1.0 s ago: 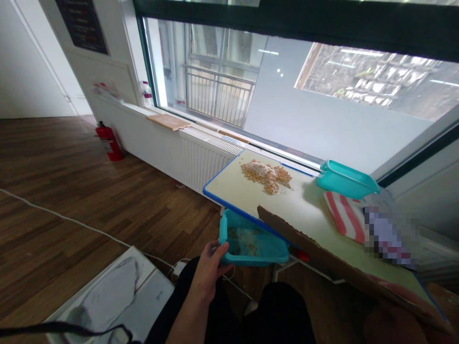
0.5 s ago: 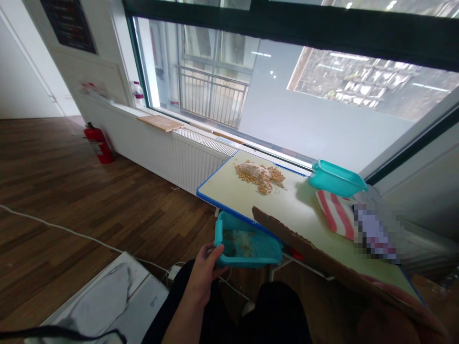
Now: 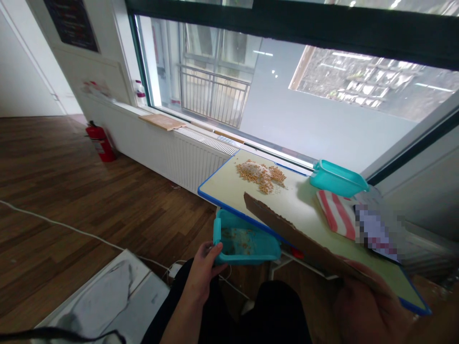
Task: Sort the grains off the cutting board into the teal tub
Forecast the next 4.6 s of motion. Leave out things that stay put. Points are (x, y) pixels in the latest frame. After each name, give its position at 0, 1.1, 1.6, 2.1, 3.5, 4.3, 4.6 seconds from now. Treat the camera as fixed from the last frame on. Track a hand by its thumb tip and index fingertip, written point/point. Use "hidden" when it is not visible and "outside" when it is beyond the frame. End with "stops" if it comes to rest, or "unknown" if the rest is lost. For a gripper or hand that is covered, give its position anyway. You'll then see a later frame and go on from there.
brown cardboard strip: (312, 248) hidden hidden (292, 175) (279, 183) (279, 186) (280, 187)
small heap of grains: (265, 185) (265, 185) (265, 185) (265, 185) (266, 190) (267, 193) (267, 195)
left hand: (220, 243)/(217, 244) (216, 243)/(214, 243) (218, 242)/(217, 244) (221, 239)/(218, 242) (211, 240)/(212, 242) (213, 241)/(213, 243) (214, 242)/(214, 245)

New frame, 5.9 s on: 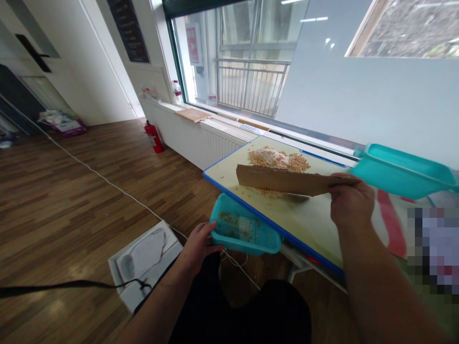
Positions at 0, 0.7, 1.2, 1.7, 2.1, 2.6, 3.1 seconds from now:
teal plastic tub: (243, 226) (225, 214) (224, 212) (226, 213) (232, 217) (235, 219) (235, 222)
brown cardboard strip: (289, 182) (229, 160) (231, 169) (239, 179) (244, 187) (245, 187) (242, 202)
left hand: (216, 221)/(217, 225) (197, 208)/(201, 212) (200, 207)/(202, 211) (201, 210)/(203, 214) (210, 218)/(210, 222) (213, 222)/(213, 225) (215, 226)/(215, 226)
right hand: (334, 186)/(334, 177) (260, 151)/(261, 147) (257, 154)/(257, 150) (267, 160)/(267, 155) (273, 166)/(273, 162) (277, 169)/(275, 167) (283, 178)/(278, 174)

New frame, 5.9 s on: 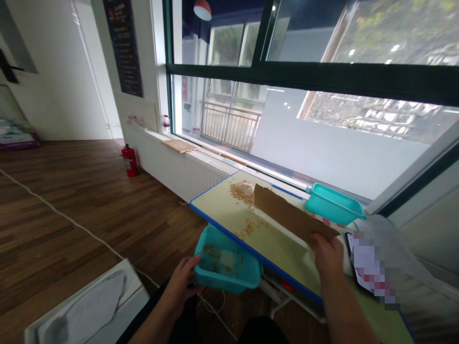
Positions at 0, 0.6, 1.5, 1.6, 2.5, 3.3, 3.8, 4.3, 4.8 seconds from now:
teal plastic tub: (225, 261) (225, 261) (225, 261) (226, 262) (229, 263) (225, 260) (221, 254) (216, 250) (218, 253)
brown cardboard strip: (293, 217) (296, 222) (296, 233) (295, 234) (284, 252) (280, 237) (213, 191) (221, 201) (230, 211)
small heap of grains: (250, 227) (250, 227) (250, 227) (250, 227) (243, 232) (238, 229) stops
left hand: (199, 254)/(199, 260) (197, 254)/(198, 259) (197, 257)/(198, 261) (197, 257)/(198, 261) (201, 259)/(201, 264) (197, 256)/(197, 262) (193, 251)/(195, 256) (188, 246)/(190, 252) (191, 246)/(192, 253)
right hand: (312, 234)/(312, 229) (315, 236)/(316, 234) (313, 249)/(317, 247) (313, 252)/(315, 250) (298, 280)/(301, 279) (283, 263)/(289, 251) (231, 193)/(233, 189) unknown

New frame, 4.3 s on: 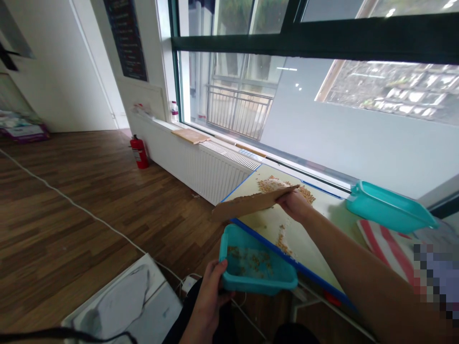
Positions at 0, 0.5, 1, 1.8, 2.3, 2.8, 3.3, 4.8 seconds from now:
teal plastic tub: (255, 263) (260, 268) (262, 270) (275, 281) (279, 282) (278, 284) (275, 281) (274, 282)
brown cardboard strip: (257, 205) (268, 218) (282, 237) (281, 231) (288, 244) (292, 223) (327, 208) (310, 242)
small heap of grains: (283, 242) (283, 242) (287, 247) (288, 244) (290, 253) stops
left hand: (223, 258)/(223, 263) (228, 260)/(227, 265) (233, 260)/(231, 265) (243, 270)/(240, 274) (245, 275)/(242, 276) stops

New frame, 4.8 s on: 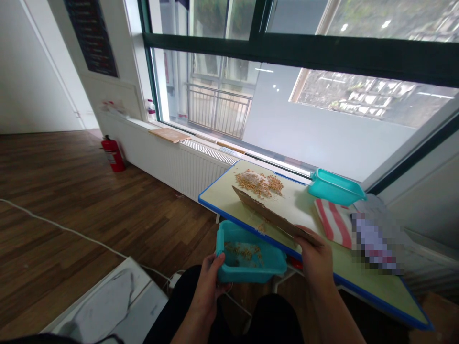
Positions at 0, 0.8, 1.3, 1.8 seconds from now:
brown cardboard strip: (274, 218) (271, 229) (267, 237) (285, 222)
small heap of grains: (262, 228) (260, 229) (248, 253) (248, 253)
right hand: (295, 235)/(293, 228) (293, 243)/(293, 236) (294, 254)/(293, 245) (305, 241)/(305, 234)

